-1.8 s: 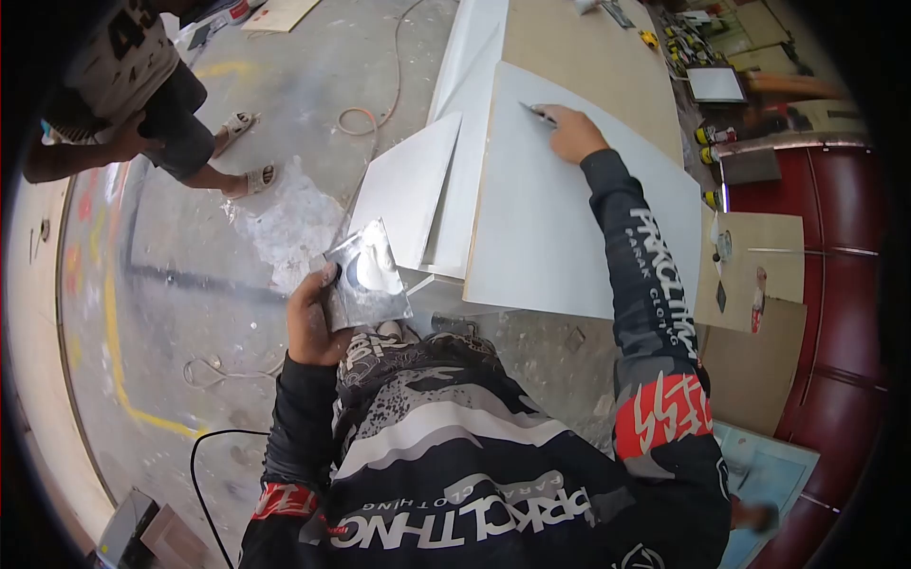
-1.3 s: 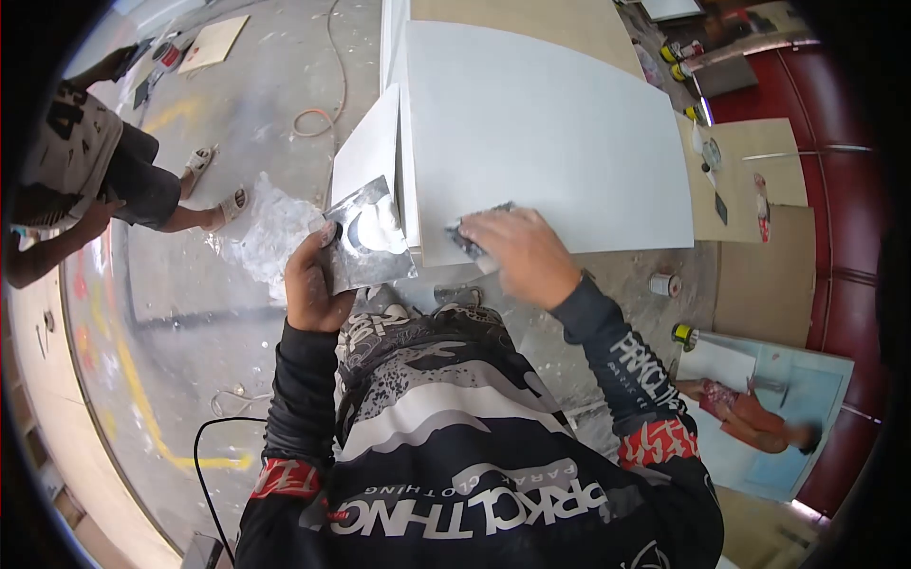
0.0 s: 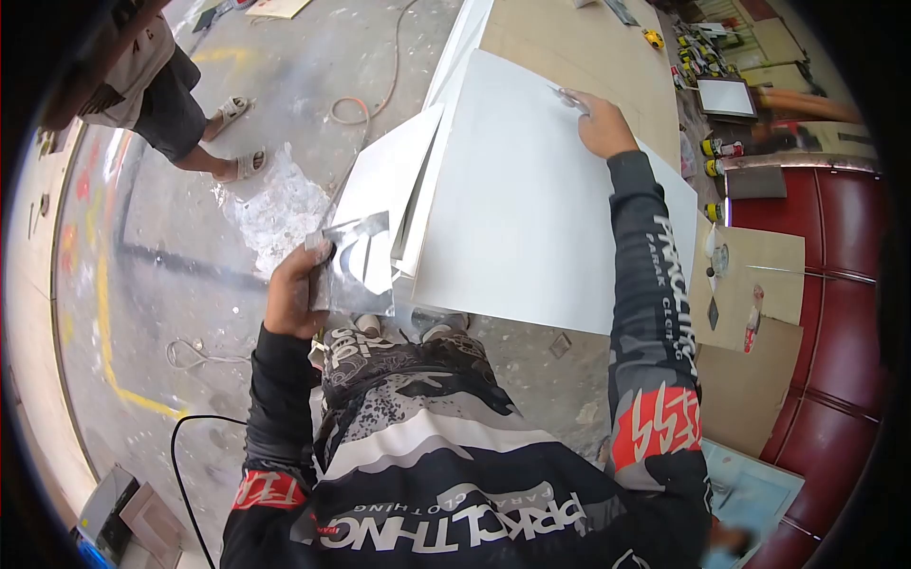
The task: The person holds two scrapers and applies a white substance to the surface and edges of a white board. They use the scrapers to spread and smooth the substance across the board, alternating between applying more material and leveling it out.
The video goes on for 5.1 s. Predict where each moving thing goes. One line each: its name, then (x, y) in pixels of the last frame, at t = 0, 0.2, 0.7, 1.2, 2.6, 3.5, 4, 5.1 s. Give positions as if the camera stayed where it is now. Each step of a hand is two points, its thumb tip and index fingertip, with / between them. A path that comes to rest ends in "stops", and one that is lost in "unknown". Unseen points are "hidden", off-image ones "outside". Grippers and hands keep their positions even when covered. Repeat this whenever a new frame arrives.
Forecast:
wide shiny metal scraper: (353, 265) (341, 280) (333, 271) (359, 272) (393, 229) (349, 273) (400, 275) (467, 282)
dark putty-smeared metal scraper: (572, 101) (558, 89) (546, 83) (542, 121) (496, 271) (526, 146) (501, 298) (524, 310)
left hand: (321, 245)/(344, 234) (309, 268)/(329, 254) (299, 257)/(321, 246) (330, 250)/(353, 246) (359, 192)/(398, 180) (313, 255)/(339, 237) (370, 253)/(396, 248) (489, 246)/(497, 249)
right hand: (589, 117)/(567, 89) (573, 102)/(552, 81) (563, 98)/(545, 75) (567, 140)/(544, 116) (522, 293)/(489, 268) (555, 161)/(528, 136) (513, 320)/(500, 296) (557, 348)/(529, 336)

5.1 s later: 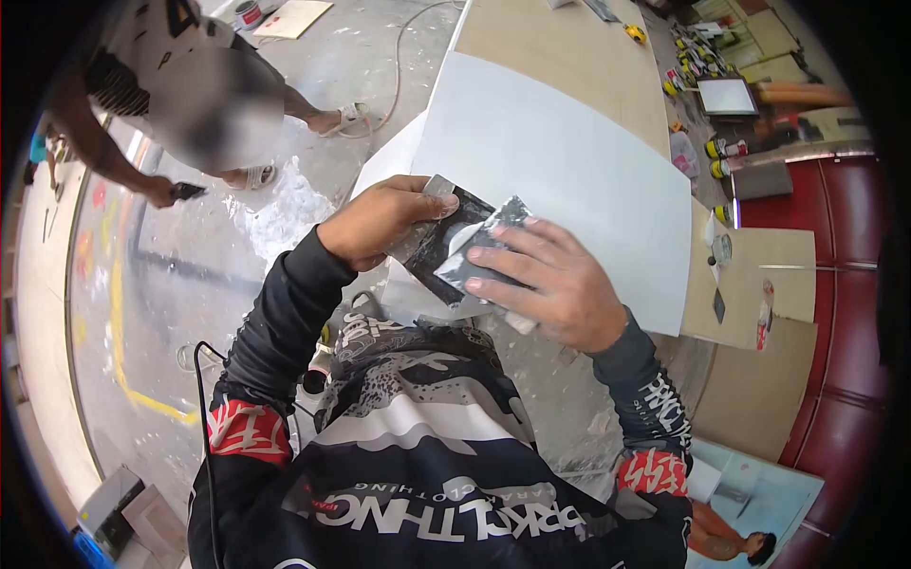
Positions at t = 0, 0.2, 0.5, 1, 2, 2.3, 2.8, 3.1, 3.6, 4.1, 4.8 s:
wide shiny metal scraper: (434, 236) (396, 182) (372, 244) (361, 276) (384, 264) (409, 248) (474, 243) (406, 178) (357, 262) (416, 236) (450, 248)
dark putty-smeared metal scraper: (484, 253) (533, 215) (555, 94) (555, 88) (538, 167) (522, 260) (562, 287) (540, 167) (554, 88) (564, 168) (520, 332)
left hand: (450, 199)/(462, 207) (350, 146)/(372, 148) (334, 221)/(358, 211) (323, 256)/(346, 246) (351, 236)/(378, 233) (380, 218)/(405, 219) (451, 218)/(469, 213) (365, 153)/(391, 143) (323, 256)/(346, 240) (383, 221)/(408, 210) (425, 227)/(447, 224)
right hand: (523, 293)/(490, 278) (572, 222)/(531, 212) (575, 111)/(552, 88) (567, 99)/(549, 80) (562, 180)/(537, 161) (535, 280)/(525, 250) (553, 310)/(562, 268) (572, 201)/(544, 164) (561, 102)/(552, 87) (586, 183)/(563, 163) (550, 359)/(534, 333)

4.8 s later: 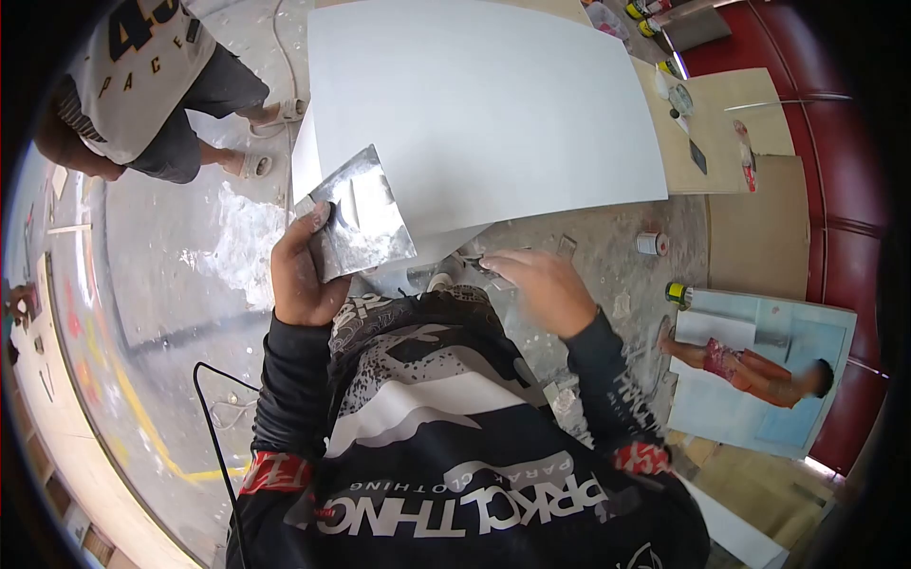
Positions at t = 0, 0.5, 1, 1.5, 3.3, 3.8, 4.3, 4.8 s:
wide shiny metal scraper: (357, 216) (400, 227) (480, 209) (353, 266) (413, 197) (318, 178) (315, 283) (338, 243)
dark putty-smeared metal scraper: (481, 265) (486, 252) (570, 97) outside (540, 221) (504, 19) outside (464, 58)
left hand: (318, 209)/(344, 192) (342, 207)/(375, 174) (461, 254)/(498, 224) (360, 298)/(346, 243) (375, 189)/(397, 175) (259, 187)/(290, 146) (274, 293)/(288, 260) (295, 250)/(312, 216)
right hand: (526, 282)/(497, 260) (510, 278)/(492, 245) (605, 107)/(577, 86) (483, 1)/outside (560, 252)/(535, 221) (521, 41)/(497, 16) (463, 0)/outside (494, 59)/(455, 55)

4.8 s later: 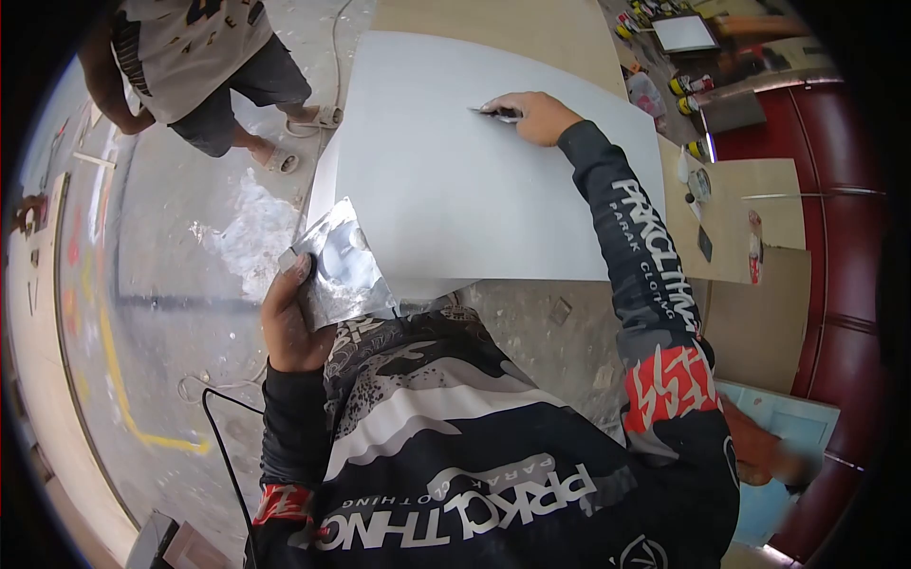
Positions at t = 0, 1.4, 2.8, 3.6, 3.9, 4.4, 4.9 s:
wide shiny metal scraper: (340, 266) (482, 185) (384, 251) (412, 244) (435, 230) (473, 242) (349, 199)
dark putty-smeared metal scraper: (497, 114) (554, 245) (546, 64) (537, 151) (537, 235) (574, 252) (553, 76)
left hand: (301, 263)/(323, 236) (457, 204)/(470, 161) (379, 284)/(366, 248) (382, 268)/(393, 241) (394, 239)/(411, 236) (452, 239)/(463, 220) (301, 194)/(330, 160)
right hand: (524, 121)/(489, 109) (561, 276)/(553, 233) (557, 73)/(542, 59) (563, 160)/(539, 144) (556, 250)/(540, 231) (571, 296)/(576, 261) (573, 102)/(555, 72)

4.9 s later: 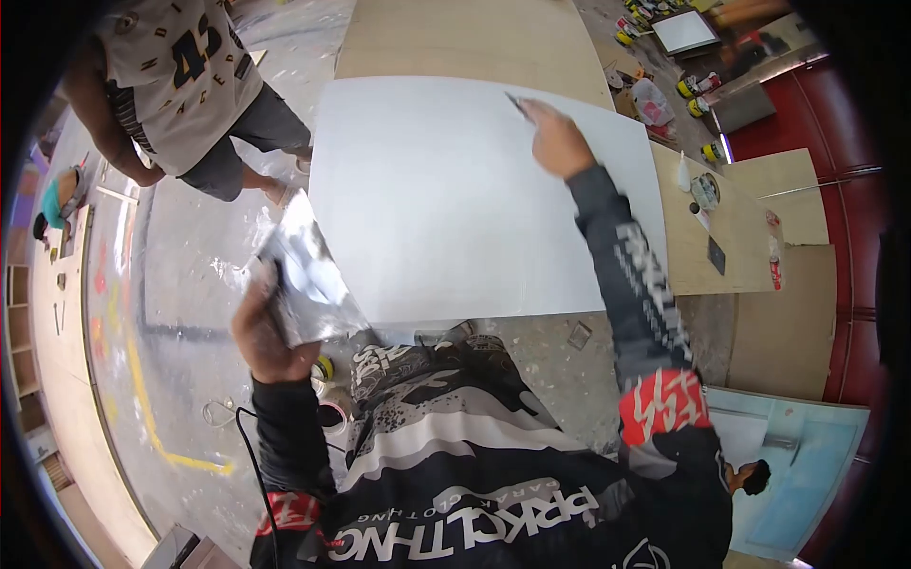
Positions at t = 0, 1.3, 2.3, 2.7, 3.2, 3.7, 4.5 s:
wide shiny metal scraper: (306, 273) (449, 304) (426, 303) (386, 299) (381, 306) (367, 316) (408, 286)
dark putty-smeared metal scraper: (520, 107) (548, 333) (540, 97) (510, 108) (540, 90) (520, 91) (525, 273)
left hand: (263, 275)/(288, 239) (424, 292)/(439, 280) (424, 330)/(428, 286) (389, 327)/(393, 279) (379, 334)/(383, 289) (359, 343)/(366, 302) (358, 299)/(379, 276)
right hand: (544, 131)/(521, 102) (548, 366)/(549, 338) (551, 102)/(537, 84) (529, 114)/(515, 100) (547, 97)/(546, 90) (536, 99)/(512, 90) (539, 284)/(524, 263)

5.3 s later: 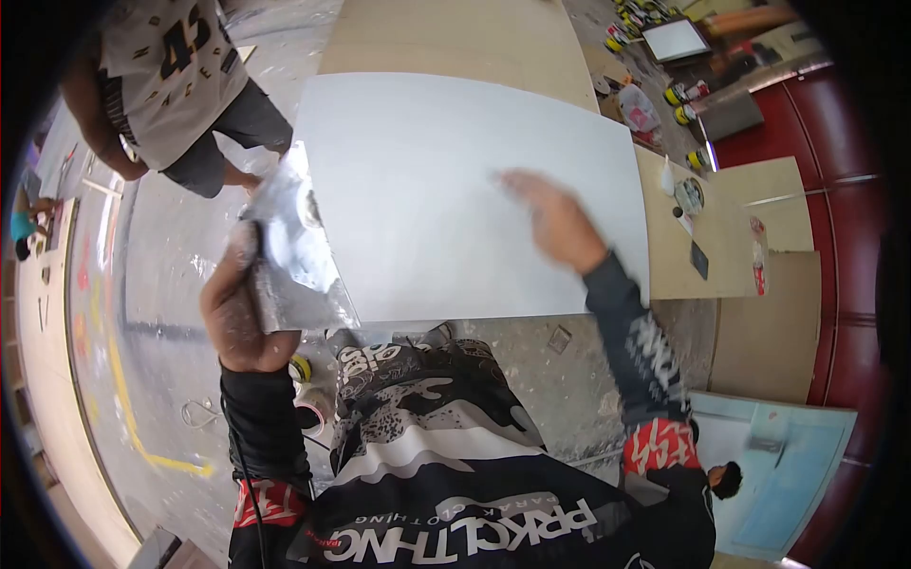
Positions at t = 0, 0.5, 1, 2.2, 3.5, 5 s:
wide shiny metal scraper: (296, 249) (334, 343) (331, 314) (456, 340) (297, 445) hidden
dark putty-smeared metal scraper: (508, 185) (502, 76) (505, 93) (516, 334) (330, 398) (302, 442)
flat wooden stirring stick: hidden hidden hidden hidden (284, 394) (229, 447)
left hand: (246, 243)/(285, 204) (302, 338)/(324, 316) (295, 308)/(317, 287) (432, 327)/(453, 320) (292, 453)/(292, 445) (250, 475)/(233, 469)
right hand: (539, 208)/(502, 181) (520, 76)/(525, 75) (526, 105)/(503, 91) (508, 392)/(526, 367) (309, 393)/(313, 371) (296, 433)/(295, 424)

